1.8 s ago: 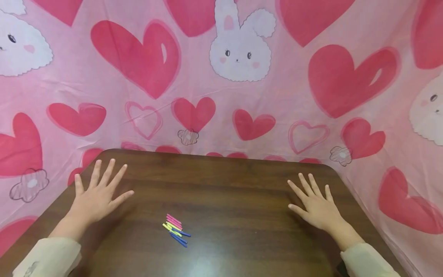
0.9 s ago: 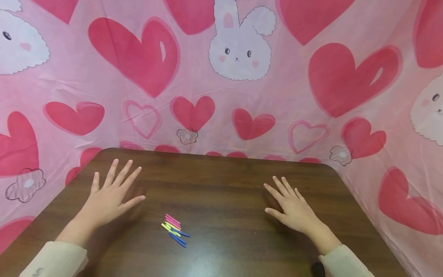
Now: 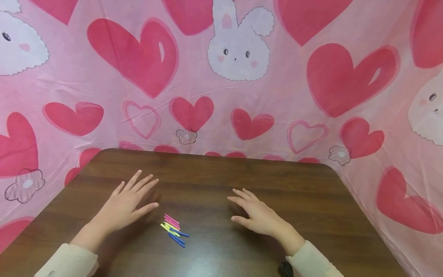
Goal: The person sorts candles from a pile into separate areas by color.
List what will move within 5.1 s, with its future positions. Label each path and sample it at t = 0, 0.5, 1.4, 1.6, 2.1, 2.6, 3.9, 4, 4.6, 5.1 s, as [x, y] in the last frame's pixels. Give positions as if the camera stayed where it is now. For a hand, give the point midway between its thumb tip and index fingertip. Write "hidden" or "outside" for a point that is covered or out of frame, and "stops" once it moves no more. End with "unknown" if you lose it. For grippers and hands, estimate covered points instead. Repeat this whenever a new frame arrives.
blue candle: [180, 232] [180, 232] [180, 232] [180, 232] [178, 231] [177, 232] [206, 214] [209, 212] [220, 207] [226, 203]
left hand: [156, 194] [165, 206] [165, 228] [165, 233] [164, 235] [163, 238] [166, 239] stops
right hand: [230, 210] [210, 221] [186, 238] [185, 238] [186, 238] [188, 237] [216, 220] [219, 218] [229, 213] [236, 208]

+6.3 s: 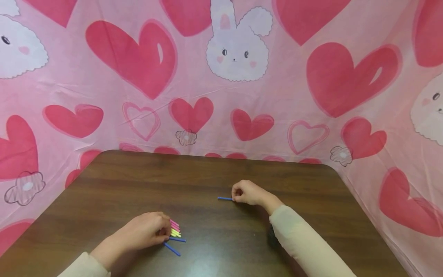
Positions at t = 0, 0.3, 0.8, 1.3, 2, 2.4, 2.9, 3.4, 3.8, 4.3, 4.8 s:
blue candle: [177, 239] [177, 239] [177, 239] [175, 239] [171, 238] [166, 235] [163, 229] [165, 219] [170, 210] [178, 207] [189, 202]
left hand: [165, 242] [165, 242] [165, 242] [163, 242] [156, 241] [151, 240] [148, 234] [152, 223] [157, 215] [166, 211] [179, 205]
right hand: [234, 202] [233, 202] [233, 203] [236, 205] [234, 213] [227, 220] [214, 232] [201, 246] [190, 255] [182, 260] [179, 258]

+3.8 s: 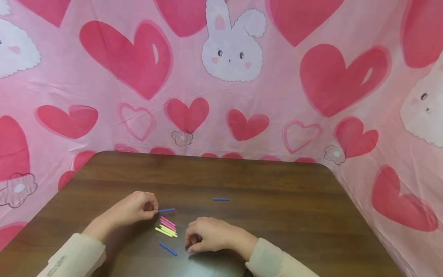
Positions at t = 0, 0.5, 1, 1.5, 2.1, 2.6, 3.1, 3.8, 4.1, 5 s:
blue candle: [166, 210] [174, 207] [186, 202] [197, 195] [206, 191] [213, 192] [217, 195] [221, 196] stops
blue candle: [168, 249] [168, 249] [168, 249] [168, 248] [167, 247] [165, 251] [167, 255] [167, 255] [167, 255] [170, 260]
left hand: [153, 215] [162, 211] [175, 205] [187, 198] [196, 195] [203, 195] [207, 197] [211, 198] [211, 198] [202, 192]
right hand: [187, 254] [179, 260] [176, 258] [174, 258] [173, 256] [175, 255] stops

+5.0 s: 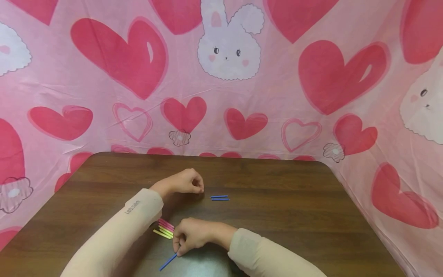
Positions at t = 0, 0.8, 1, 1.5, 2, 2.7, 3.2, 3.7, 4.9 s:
blue candle: [168, 262] [170, 261] [172, 259] [183, 250] [199, 238] [215, 213] [220, 198] [219, 192] [217, 195]
left hand: [201, 193] [181, 192] [175, 194] [164, 201] [156, 211] [156, 220] [158, 221] stops
right hand: [176, 258] [178, 256] [181, 254] [193, 246] [208, 237] [224, 214] [228, 201] [227, 194] [226, 196]

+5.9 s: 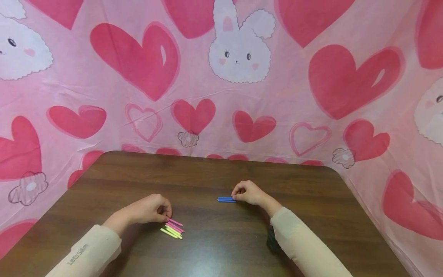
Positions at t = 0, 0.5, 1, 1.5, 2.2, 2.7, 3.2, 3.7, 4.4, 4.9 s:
pink candle: [175, 222] [176, 220] [171, 218] [167, 215] [163, 209] [166, 205] [173, 202] [183, 199] [190, 199] [191, 199]
left hand: [167, 222] [167, 221] [160, 220] [155, 218] [151, 213] [155, 209] [162, 205] [172, 202] [181, 201] [182, 201]
right hand: [233, 199] [234, 197] [235, 197] [223, 205] [207, 222] [200, 231] [193, 234] [187, 235] [182, 235] [182, 234]

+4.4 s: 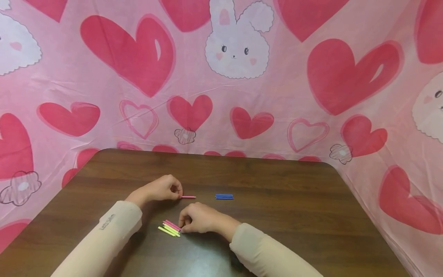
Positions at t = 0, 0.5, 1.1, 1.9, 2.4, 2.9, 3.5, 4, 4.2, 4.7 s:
pink candle: [173, 225] [173, 224] [172, 225] [174, 226] [175, 226] [175, 225] [178, 210] [182, 201] [184, 197] [188, 193]
left hand: [178, 199] [179, 199] [178, 199] [164, 196] [153, 201] [152, 214] [155, 227] [156, 231] stops
right hand: [179, 234] [179, 233] [180, 233] [184, 228] [185, 228] [185, 227] [188, 215] [191, 206] [192, 202] [195, 198]

